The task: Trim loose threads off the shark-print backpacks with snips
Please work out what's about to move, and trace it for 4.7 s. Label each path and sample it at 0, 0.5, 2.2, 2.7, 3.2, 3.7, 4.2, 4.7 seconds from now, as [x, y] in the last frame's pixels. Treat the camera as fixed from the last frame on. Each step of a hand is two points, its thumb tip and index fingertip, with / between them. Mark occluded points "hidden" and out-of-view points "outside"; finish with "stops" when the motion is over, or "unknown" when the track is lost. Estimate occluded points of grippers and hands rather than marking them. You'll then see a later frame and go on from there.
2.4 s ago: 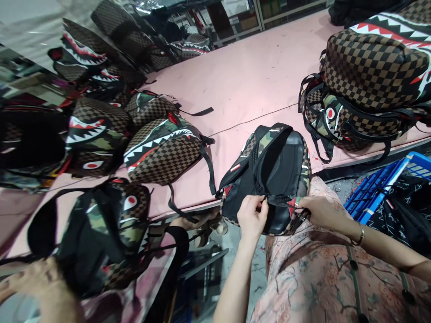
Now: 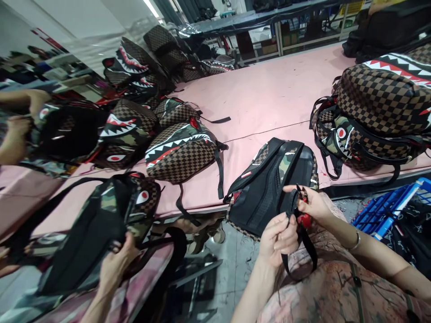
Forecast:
checkered shark-print backpack: [273, 186] [275, 186] [274, 185] [271, 199] [273, 191] [280, 155] [270, 173] [274, 175]
thread snips with red tag: [302, 194] [303, 195] [305, 202] [329, 187] [317, 169] [311, 149] [299, 97] [296, 93]
left hand: [289, 219]/[295, 222] [283, 216]/[283, 210] [278, 212]/[284, 218] [240, 171]/[238, 174] unknown
right hand: [295, 202]/[294, 199] [299, 199]/[296, 191] [309, 199]/[305, 198] [324, 183]/[321, 188] [313, 168]/[310, 166] [345, 124]/[340, 113] [300, 116]/[282, 98] [304, 112]/[281, 95]

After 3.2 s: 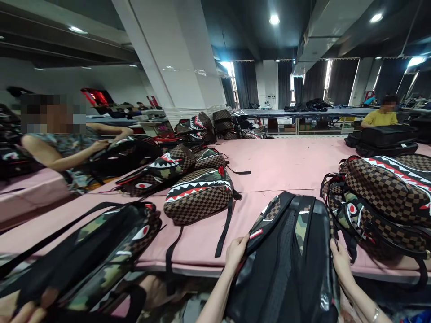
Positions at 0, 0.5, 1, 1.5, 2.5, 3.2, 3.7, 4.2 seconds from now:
checkered shark-print backpack: [286, 260] [306, 218] [301, 234] [304, 236] [308, 220] [312, 217] [310, 215] [309, 241]
thread snips with red tag: [335, 242] [332, 218] [328, 181] [326, 177] [323, 236] [298, 231] [296, 228] hidden
right hand: [331, 239]/[328, 237] [360, 202]/[355, 192] [328, 192]/[317, 179] [330, 189]/[316, 177] [319, 233]/[313, 242] [302, 230]/[296, 247] [301, 234]/[299, 247] unknown

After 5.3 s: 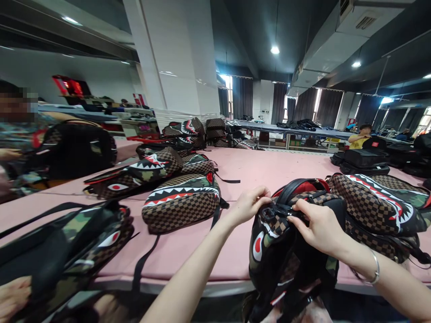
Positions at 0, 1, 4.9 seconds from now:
checkered shark-print backpack: [295, 242] [308, 234] [199, 173]
thread snips with red tag: [294, 214] [350, 198] hidden
left hand: [271, 199]/[270, 203] [295, 258]/[282, 225] [285, 250]/[293, 248]
right hand: [292, 217]/[294, 213] [341, 198]/[342, 191] unknown

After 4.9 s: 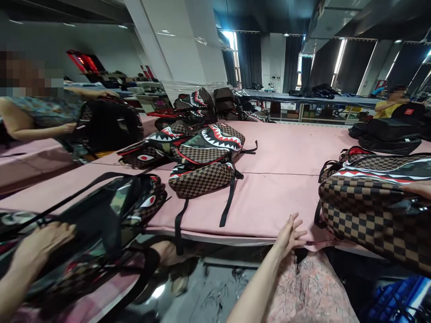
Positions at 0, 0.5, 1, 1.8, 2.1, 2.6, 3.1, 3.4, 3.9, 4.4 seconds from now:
checkered shark-print backpack: hidden [373, 215] [283, 241] [277, 230] [277, 229] [279, 227] [278, 229] [280, 233] stops
thread snips with red tag: hidden hidden [333, 256] [349, 259] [350, 257] [341, 254] [349, 255] [342, 264] [330, 263] [330, 265]

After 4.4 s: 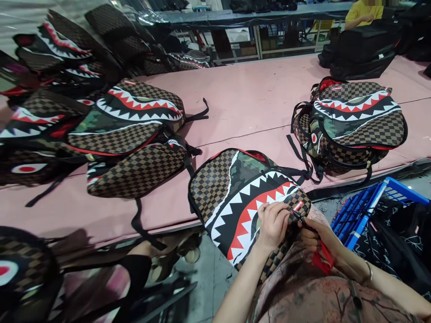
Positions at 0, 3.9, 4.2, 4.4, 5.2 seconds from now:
checkered shark-print backpack: [246, 208] [253, 171] [253, 171] [253, 167] [251, 193]
thread snips with red tag: [303, 223] [277, 248] [306, 211] [304, 187] [312, 215]
right hand: [304, 216]/[302, 225] [280, 249]/[278, 245] [305, 214]/[301, 210] [306, 191]/[303, 187] [311, 218]/[308, 214]

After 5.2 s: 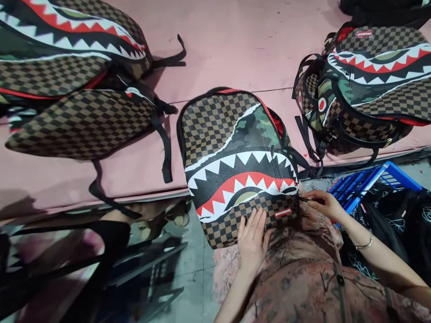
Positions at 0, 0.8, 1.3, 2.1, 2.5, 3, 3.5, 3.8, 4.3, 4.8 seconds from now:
thread snips with red tag: [308, 199] [305, 201] [306, 198] [309, 194] [310, 193] [308, 193] [304, 194] [297, 197] [300, 193] [309, 199]
left hand: [269, 228]/[268, 213] [285, 212]/[292, 215] [289, 215]/[294, 214] [285, 208]/[293, 213] [285, 208]/[293, 212] [286, 208]/[293, 213] [285, 209]/[293, 213] [285, 210]/[292, 213] [284, 209]/[292, 211] [280, 211]/[293, 213]
right hand: [307, 203]/[303, 197] [306, 206]/[307, 202] [307, 200]/[308, 199] [304, 199]/[306, 198] [305, 200]/[307, 198] [304, 199]/[304, 197] [299, 202]/[300, 199] [292, 205]/[294, 203] [296, 198]/[297, 194] [306, 202]/[304, 197]

